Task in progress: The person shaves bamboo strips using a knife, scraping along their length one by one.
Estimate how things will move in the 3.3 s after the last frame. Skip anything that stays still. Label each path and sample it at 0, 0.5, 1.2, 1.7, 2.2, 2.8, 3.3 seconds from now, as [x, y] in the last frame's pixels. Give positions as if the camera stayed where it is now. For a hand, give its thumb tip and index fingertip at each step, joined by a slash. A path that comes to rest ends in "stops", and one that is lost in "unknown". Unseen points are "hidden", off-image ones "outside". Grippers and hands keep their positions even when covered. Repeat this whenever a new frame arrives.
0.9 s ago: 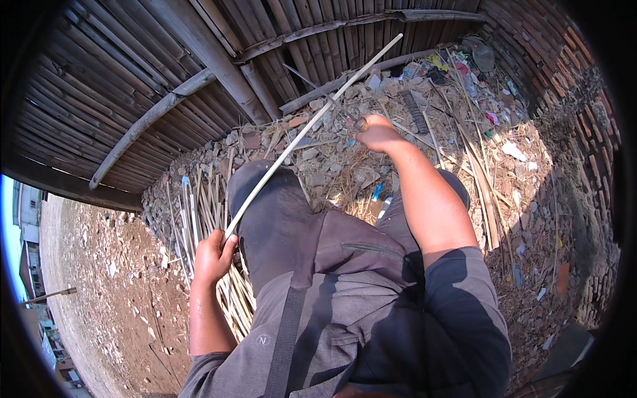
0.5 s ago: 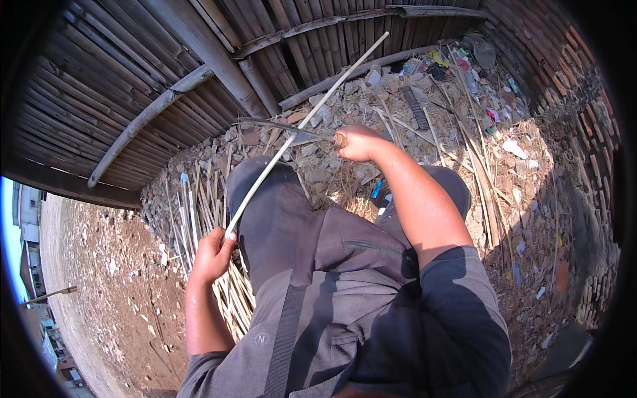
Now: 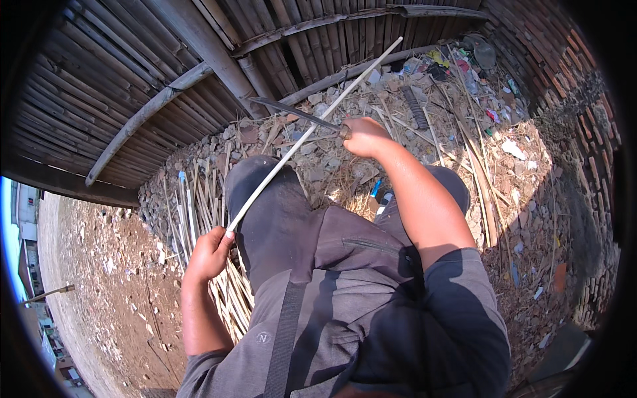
long knife with wooden handle: [307, 116] [317, 100] [330, 97] [307, 108] [294, 138] [294, 116] [272, 155]
left hand: [233, 233]/[225, 245] [227, 237]/[222, 252] [227, 241]/[220, 253] [229, 245]/[222, 254] [234, 238]/[230, 238] [234, 237]/[232, 248] [233, 246]/[229, 256]
right hand: [346, 142]/[343, 134] [351, 138]/[348, 127] [356, 137]/[353, 128] [343, 147]/[343, 137] [337, 155]/[335, 147] [329, 145]/[332, 135] [331, 159]/[329, 150]

